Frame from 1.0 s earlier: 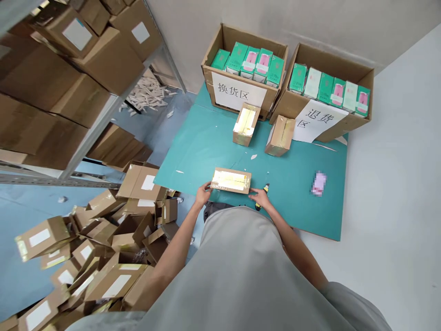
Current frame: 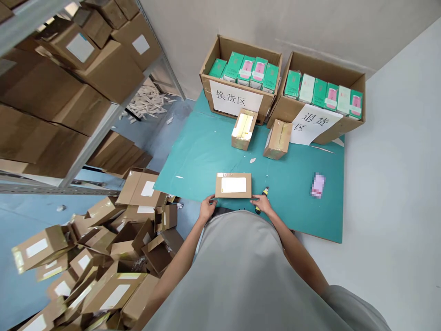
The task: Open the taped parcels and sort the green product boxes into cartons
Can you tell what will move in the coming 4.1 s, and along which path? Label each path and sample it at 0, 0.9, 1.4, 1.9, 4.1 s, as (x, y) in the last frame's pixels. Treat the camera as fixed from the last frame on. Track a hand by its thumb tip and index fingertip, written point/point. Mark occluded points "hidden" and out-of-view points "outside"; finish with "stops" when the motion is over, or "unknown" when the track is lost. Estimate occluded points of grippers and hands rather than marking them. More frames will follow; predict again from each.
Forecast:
small taped cardboard parcel with white labels: (233, 186) (231, 187) (233, 183) (231, 188) (210, 184)
left hand: (218, 199)/(218, 195) (212, 189)/(212, 187) (218, 193)/(217, 189) (215, 188)/(216, 193) unknown
right hand: (247, 199)/(249, 198) (252, 192)/(252, 191) (247, 190)/(247, 190) (246, 191)/(246, 190) (203, 205)/(197, 202)

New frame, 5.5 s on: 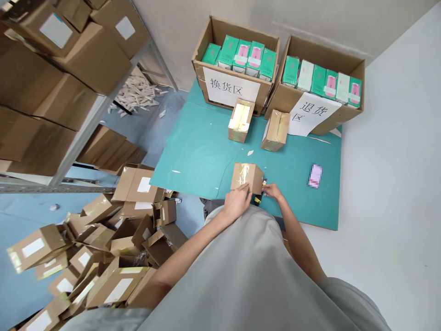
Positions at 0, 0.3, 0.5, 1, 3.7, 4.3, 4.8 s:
small taped cardboard parcel with white labels: (247, 179) (240, 178) (232, 178) (231, 176) hidden (237, 180) (236, 178)
yellow and black utility knife: (258, 198) (258, 198) (258, 198) (258, 198) (260, 189) (247, 179) (228, 179)
left hand: (250, 194)/(251, 187) (227, 178)/(227, 175) (213, 172)/(216, 177) (212, 164)/(214, 171) unknown
right hand: (258, 187)/(260, 190) (252, 186)/(253, 183) (245, 185)/(246, 182) (248, 169)/(248, 176) (257, 189)/(262, 184) (247, 180)/(244, 175) (230, 182)/(224, 179)

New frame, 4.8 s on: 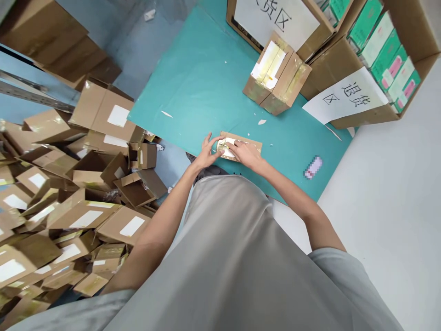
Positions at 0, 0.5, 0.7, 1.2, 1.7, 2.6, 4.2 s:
small taped cardboard parcel with white labels: (239, 148) (238, 148) (239, 150) (230, 147) (223, 146) (261, 154) (262, 153)
yellow and black utility knife: (233, 147) (253, 150) (269, 158) (274, 158) (253, 162) (283, 158) (249, 166)
left hand: (225, 152)/(224, 138) (225, 150)/(223, 138) (226, 150)/(223, 138) (215, 147)/(212, 134) (202, 144)/(200, 132) (254, 143)/(251, 138) (251, 142)/(251, 140)
right hand: (232, 151)/(226, 144) (248, 152)/(243, 149) (268, 159)/(262, 156) (270, 159)/(269, 160) (241, 155)/(246, 159) (277, 156)/(279, 155) (253, 178)/(250, 177)

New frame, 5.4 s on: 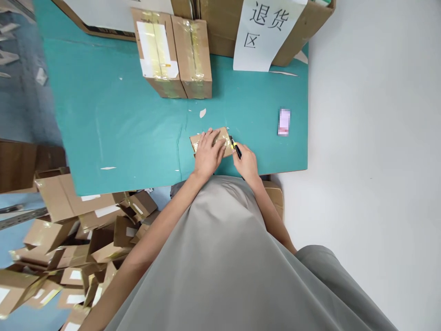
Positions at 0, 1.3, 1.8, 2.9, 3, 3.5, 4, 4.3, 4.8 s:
small taped cardboard parcel with white labels: (212, 144) (212, 146) (212, 145) (189, 157) (194, 157) (213, 155) stops
yellow and black utility knife: (236, 148) (233, 144) (233, 149) (223, 157) (227, 156) (218, 151) (203, 156) (201, 156) (250, 146)
left hand: (227, 146)/(228, 140) (225, 148)/(226, 142) (226, 149)/(226, 144) (166, 168)/(163, 158) (176, 168)/(170, 159) (199, 163)/(194, 153) stops
right hand: (235, 150)/(232, 143) (234, 149)/(233, 145) (237, 154)/(234, 152) (213, 148)/(215, 152) (217, 148)/(219, 153) (218, 153)/(214, 147) (205, 159)/(203, 158) (201, 157)/(198, 159) (245, 149)/(243, 153)

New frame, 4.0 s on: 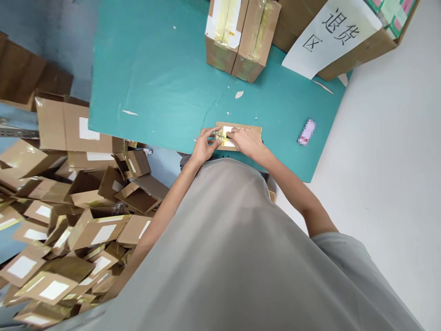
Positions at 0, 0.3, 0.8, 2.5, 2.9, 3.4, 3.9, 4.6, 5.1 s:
yellow and black utility knife: (231, 135) (229, 134) (275, 142) (264, 125) (264, 127) (230, 141) (245, 140) (263, 138) (259, 145)
left hand: (222, 141)/(220, 129) (221, 141)/(220, 128) (221, 140)/(218, 129) (221, 135)/(221, 127) (226, 124)/(223, 122) (225, 124)/(222, 122) (224, 125)/(223, 123) (226, 121)/(225, 118) (252, 138)/(254, 132)
right hand: (233, 138)/(228, 137) (230, 135)/(224, 136) (271, 143)/(265, 146) (254, 127)/(256, 130) (254, 128)/(253, 129) (228, 142)/(227, 139) unknown

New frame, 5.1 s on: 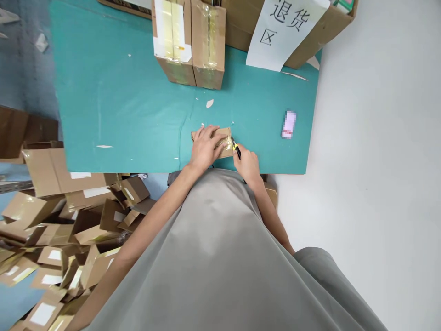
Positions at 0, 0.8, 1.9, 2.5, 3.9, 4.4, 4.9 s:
small taped cardboard parcel with white labels: (213, 143) (212, 143) (206, 146) (190, 147) (178, 146) (174, 144) (173, 137)
yellow and black utility knife: (237, 150) (232, 146) (242, 147) (225, 153) (231, 150) stops
left hand: (227, 145)/(228, 138) (225, 145)/(226, 139) (194, 148)/(196, 142) (179, 152)/(174, 142) (154, 143)/(152, 147) (148, 154)/(156, 131) (160, 151)/(167, 141)
right hand: (235, 151)/(234, 147) (234, 153)/(234, 147) (236, 145)/(235, 146) (217, 141)/(219, 147) (199, 147)/(202, 149) unknown

